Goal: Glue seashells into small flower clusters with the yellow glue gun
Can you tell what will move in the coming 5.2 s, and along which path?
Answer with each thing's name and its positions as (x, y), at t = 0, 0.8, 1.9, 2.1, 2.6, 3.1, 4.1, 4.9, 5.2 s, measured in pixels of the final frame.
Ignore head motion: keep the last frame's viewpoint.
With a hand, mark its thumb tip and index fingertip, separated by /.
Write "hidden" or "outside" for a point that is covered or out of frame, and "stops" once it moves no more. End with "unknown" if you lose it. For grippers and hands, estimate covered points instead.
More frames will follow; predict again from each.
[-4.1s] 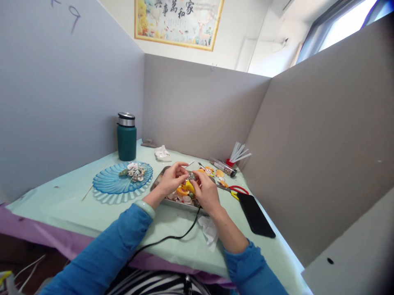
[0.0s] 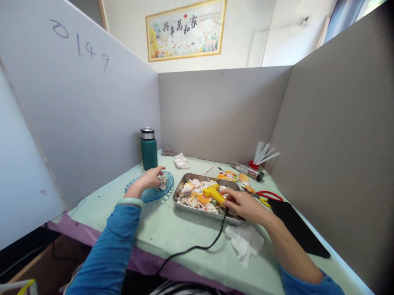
yellow glue gun: (214, 193) (224, 169) (231, 177) (233, 176) (237, 176) (241, 174) (240, 174) (237, 174) (233, 177)
left hand: (160, 182)/(165, 170) (155, 170)/(149, 165) (194, 184)/(199, 179) (198, 187)/(203, 179) (203, 187)/(210, 183) unknown
right hand: (224, 201)/(219, 195) (235, 180)/(229, 174) (226, 185)/(227, 185) (227, 184)/(229, 185) (229, 183)/(231, 183) (232, 181)/(234, 181) (230, 182)/(231, 181) (227, 184)/(230, 182) (226, 188)/(228, 187)

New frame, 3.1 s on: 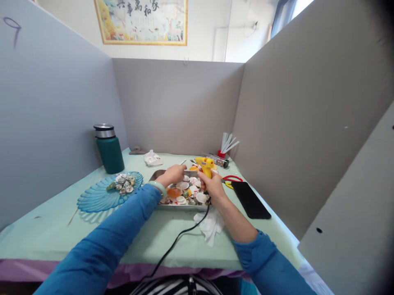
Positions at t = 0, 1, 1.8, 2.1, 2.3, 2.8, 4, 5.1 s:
right hand: (198, 172)/(200, 172) (196, 173)/(198, 172) (194, 176)/(197, 174) (195, 179)/(197, 178) (198, 177)/(200, 176) (197, 178)/(199, 176) (196, 178)/(197, 176) (194, 177)/(196, 176)

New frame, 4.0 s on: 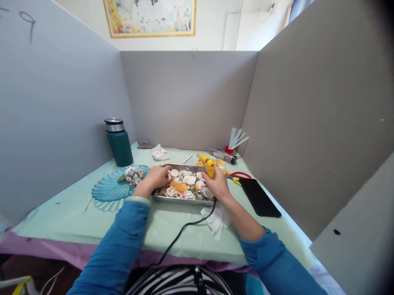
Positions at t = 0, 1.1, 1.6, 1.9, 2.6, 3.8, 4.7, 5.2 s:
yellow glue gun: (208, 165) (208, 163) (207, 162) (211, 162) (214, 162) (234, 157) (229, 157) (221, 159)
left hand: (167, 177)/(172, 170) (185, 172)/(184, 160) (193, 174)/(190, 163) (193, 174)/(190, 164) (184, 179)/(181, 171) (207, 182)/(211, 178) (202, 175)/(203, 174) (200, 171)/(198, 167)
right hand: (204, 173)/(204, 171) (201, 172)/(203, 171) (199, 174)/(202, 172) (201, 172)/(204, 169) (206, 170)/(208, 168) (221, 161)/(224, 159) (217, 162)/(220, 160) (209, 164)/(211, 162)

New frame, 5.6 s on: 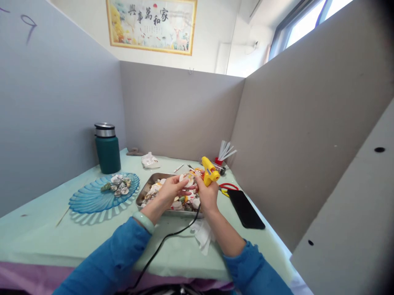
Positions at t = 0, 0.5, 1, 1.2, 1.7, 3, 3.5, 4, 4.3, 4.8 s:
yellow glue gun: (210, 170) (204, 171) (203, 172) (203, 172) (202, 172) (203, 171) (192, 177) stops
large white seashell: (187, 179) (185, 182) (183, 184) (182, 184) (182, 184) (174, 195) stops
tiny seashell: hidden hidden hidden hidden hidden (177, 178) (170, 174) (170, 175) (168, 175) (172, 176)
left hand: (192, 181)/(191, 181) (189, 178)/(189, 182) (188, 180)/(188, 183) (186, 180)/(187, 181) (187, 179)/(186, 182) (180, 179)/(177, 172) (170, 174)/(167, 168) (170, 173)/(166, 169) stops
right hand: (198, 175)/(200, 173) (193, 178)/(196, 176) (191, 179)/(194, 176) (192, 178)/(195, 176) (191, 179)/(194, 178) (194, 178)/(195, 176) (186, 186)/(187, 188) (183, 189)/(184, 188) (185, 188)/(185, 186) (186, 187)/(187, 185)

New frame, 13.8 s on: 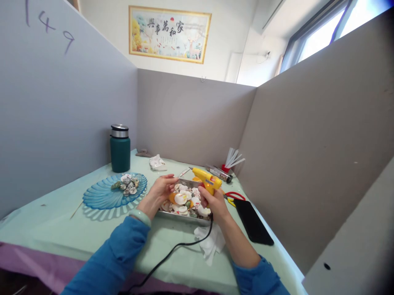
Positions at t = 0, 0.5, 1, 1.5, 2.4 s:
yellow glue gun: (208, 179) (198, 185) stops
right hand: (199, 187)/(198, 189) (193, 193)/(193, 191) stops

